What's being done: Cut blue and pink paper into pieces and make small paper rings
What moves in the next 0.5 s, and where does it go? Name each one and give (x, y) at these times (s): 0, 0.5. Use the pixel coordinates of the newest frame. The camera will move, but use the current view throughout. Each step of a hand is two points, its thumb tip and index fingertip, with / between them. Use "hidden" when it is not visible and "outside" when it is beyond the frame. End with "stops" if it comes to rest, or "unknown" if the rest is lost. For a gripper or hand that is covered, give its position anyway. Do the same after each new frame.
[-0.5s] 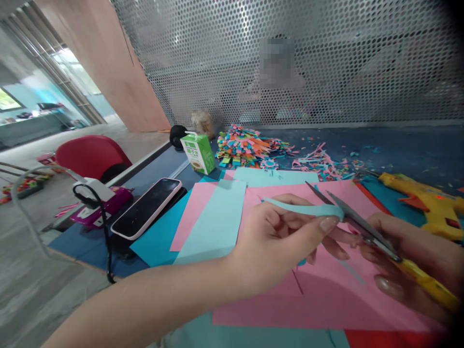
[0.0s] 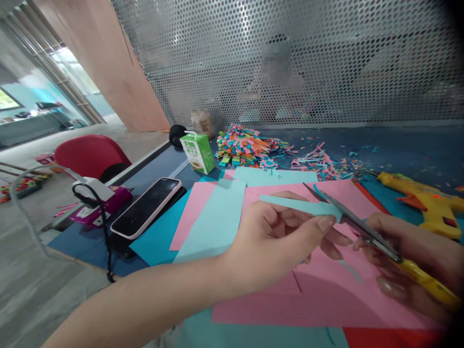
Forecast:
left hand: (355, 215)/(355, 251) (354, 217)/(327, 240)
right hand: (355, 270)/(362, 258) (371, 268)/(371, 261)

